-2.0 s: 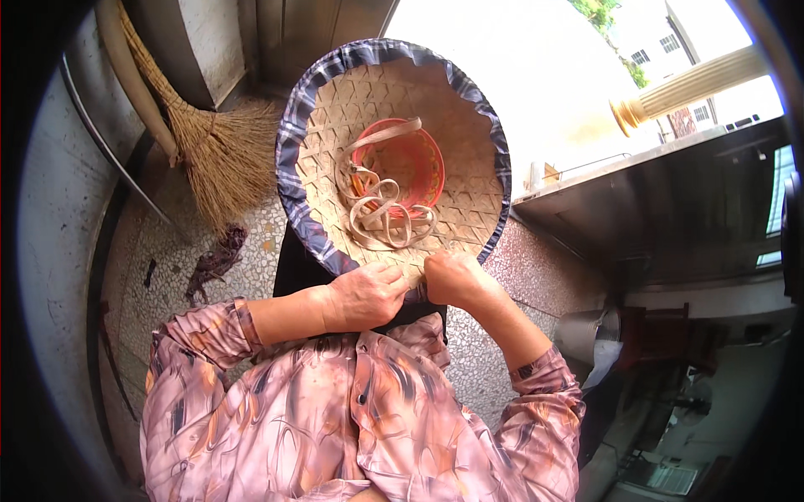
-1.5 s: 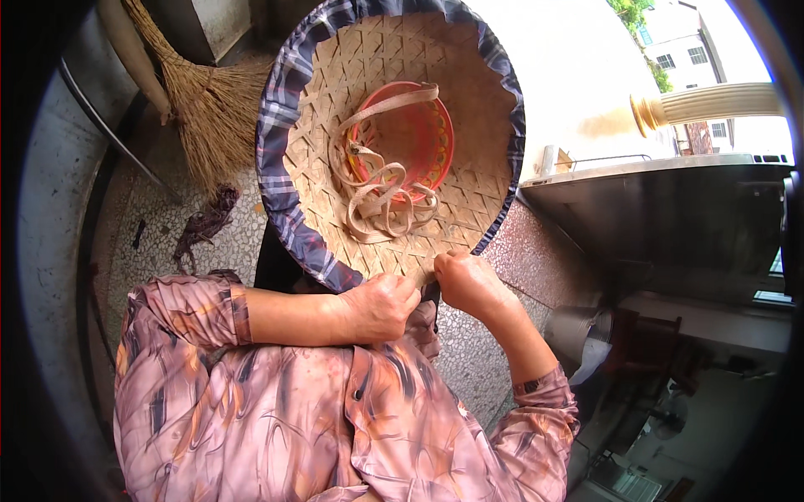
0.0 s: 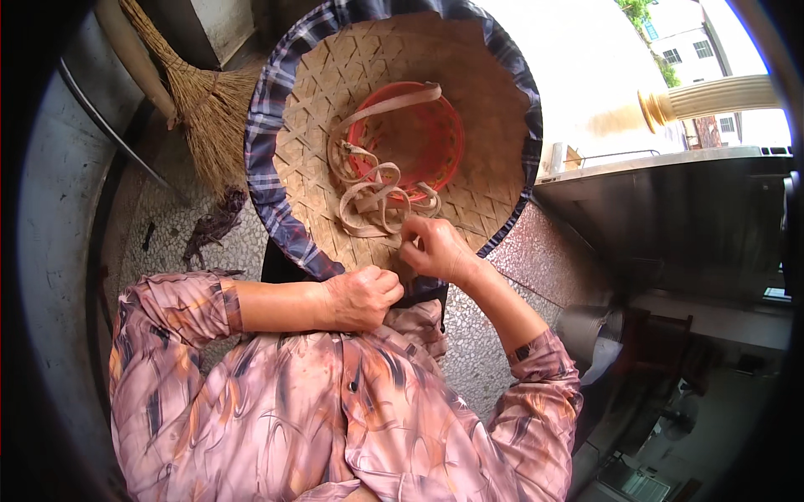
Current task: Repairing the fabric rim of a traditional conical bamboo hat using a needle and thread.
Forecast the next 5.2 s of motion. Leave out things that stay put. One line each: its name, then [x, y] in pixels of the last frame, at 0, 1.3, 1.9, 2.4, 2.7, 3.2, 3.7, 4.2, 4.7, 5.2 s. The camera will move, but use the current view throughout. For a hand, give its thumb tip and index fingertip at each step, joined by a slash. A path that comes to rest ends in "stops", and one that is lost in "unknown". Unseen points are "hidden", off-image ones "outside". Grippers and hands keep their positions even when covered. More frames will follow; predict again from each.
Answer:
sewing needle with dark thread: [407, 238] hidden hidden hidden hidden [454, 266] [435, 275] [455, 266] [419, 279] [417, 279]
left hand: [374, 317]/[370, 303] [395, 289]/[399, 275] [399, 291]/[406, 275] [400, 289]/[398, 283] [391, 281]/[390, 272] [395, 281]/[398, 273] [409, 283]/[405, 277] [405, 276]/[402, 271] stops
right hand: [411, 247]/[415, 243] [428, 284]/[424, 271] [428, 283]/[428, 278] [429, 285]/[429, 280] [416, 275]/[418, 271] [459, 271]/[462, 244] [442, 278]/[442, 271] [456, 271]/[456, 264] [429, 291]/[425, 282] [427, 291]/[423, 283]

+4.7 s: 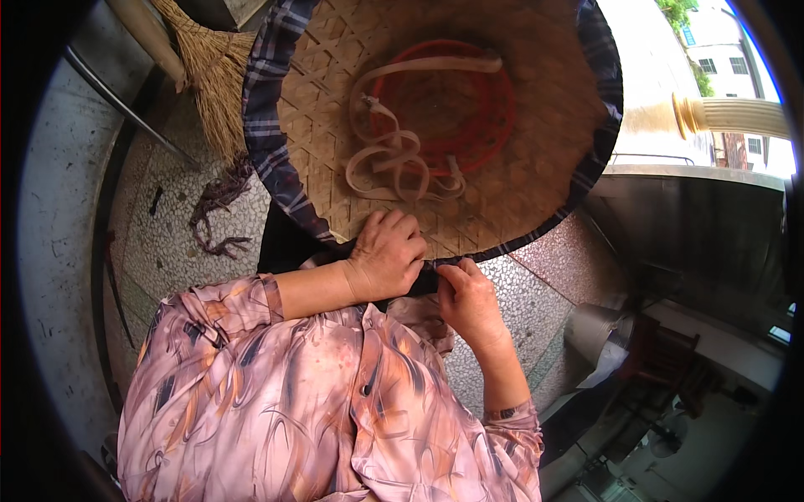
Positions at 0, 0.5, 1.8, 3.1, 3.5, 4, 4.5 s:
conical bamboo hat with plaid fabric rim: [432, 108] [432, 108] [437, 106] [471, 88] stops
sewing needle with dark thread: [433, 266] [431, 266] [424, 267] [429, 239] [422, 238] [419, 241] [416, 241]
left hand: [418, 262]/[415, 255] [418, 263]/[416, 255] [409, 264]/[412, 258] [409, 229]/[411, 228] [408, 230]/[410, 229] stops
right hand: [443, 281]/[440, 271] [441, 280]/[438, 271] [432, 280]/[430, 273] [428, 250]/[431, 241] [427, 252]/[426, 247] [426, 251]/[425, 247] [420, 248]/[423, 247]

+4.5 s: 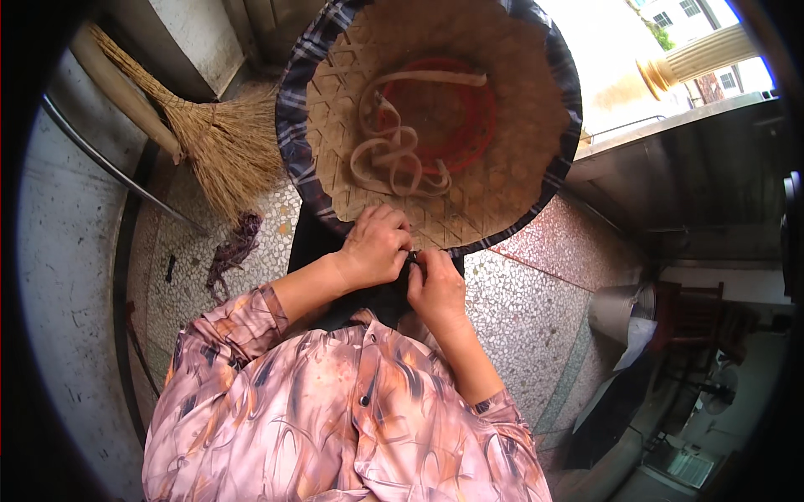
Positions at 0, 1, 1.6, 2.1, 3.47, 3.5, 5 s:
sewing needle with dark thread: [413, 257] hidden hidden hidden [420, 213] [421, 215] [422, 263]
left hand: [400, 252]/[403, 249] [391, 258]/[399, 255] [388, 261]/[401, 253] [380, 262]/[396, 249] [388, 267]/[401, 250] [388, 267]/[401, 250] [409, 258]/[407, 253]
right hand: [418, 263]/[421, 261] [414, 268]/[417, 267] [419, 246]/[423, 246] [410, 248]/[419, 242] [424, 207]/[422, 214] [423, 208]/[421, 214] [433, 271]/[431, 265]

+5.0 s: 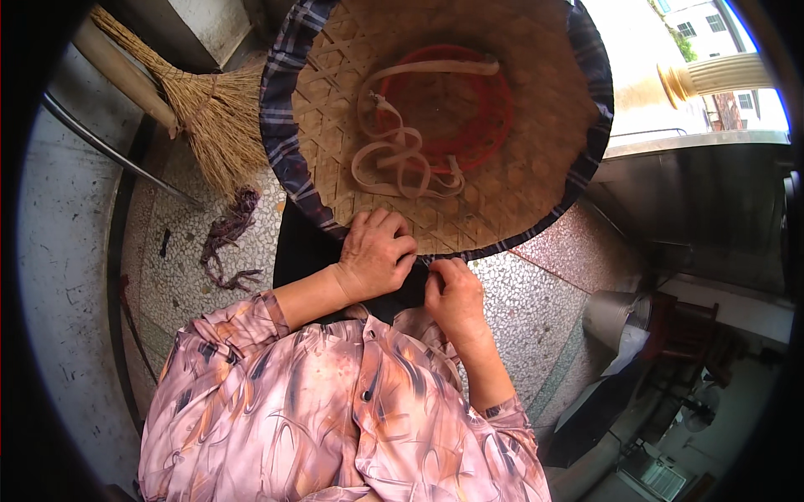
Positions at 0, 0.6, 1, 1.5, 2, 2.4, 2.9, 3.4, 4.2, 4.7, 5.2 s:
sewing needle with dark thread: [425, 264] [421, 260] hidden hidden hidden hidden hidden hidden hidden [423, 225] [434, 238]
left hand: [410, 258]/[409, 252] [408, 257]/[407, 252] [403, 258]/[406, 252] [400, 255]/[403, 254] [399, 257]/[403, 253] [395, 262]/[401, 258] [382, 260]/[391, 249] [386, 262]/[391, 256] [385, 262]/[392, 256] [403, 266]/[401, 256] [399, 258]/[397, 253]
right hand: [435, 272]/[433, 266] [427, 272]/[427, 267] [421, 270]/[421, 266] [418, 264]/[419, 262] [417, 270]/[423, 270] [421, 250]/[426, 252] [414, 249]/[424, 243] [427, 249]/[431, 250] [419, 234]/[426, 232] [431, 217]/[428, 220] [441, 242]/[436, 239]

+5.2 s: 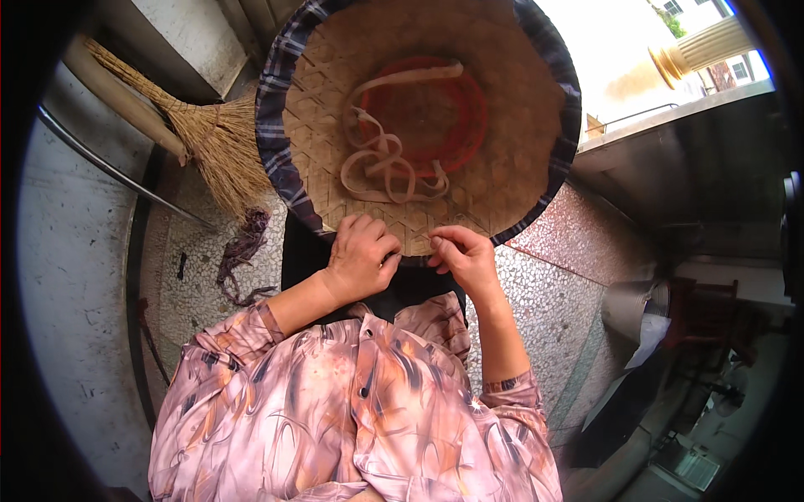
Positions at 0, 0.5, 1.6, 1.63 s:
sewing needle with dark thread: [428, 236] [428, 269] [435, 243] [435, 243]
left hand: [396, 258]/[393, 252] [404, 258]/[402, 253] [415, 257]/[410, 251] [415, 256]/[410, 251]
right hand: [436, 239]/[431, 237] [443, 270]/[435, 268] [447, 234]/[444, 234] [447, 235]/[443, 235]

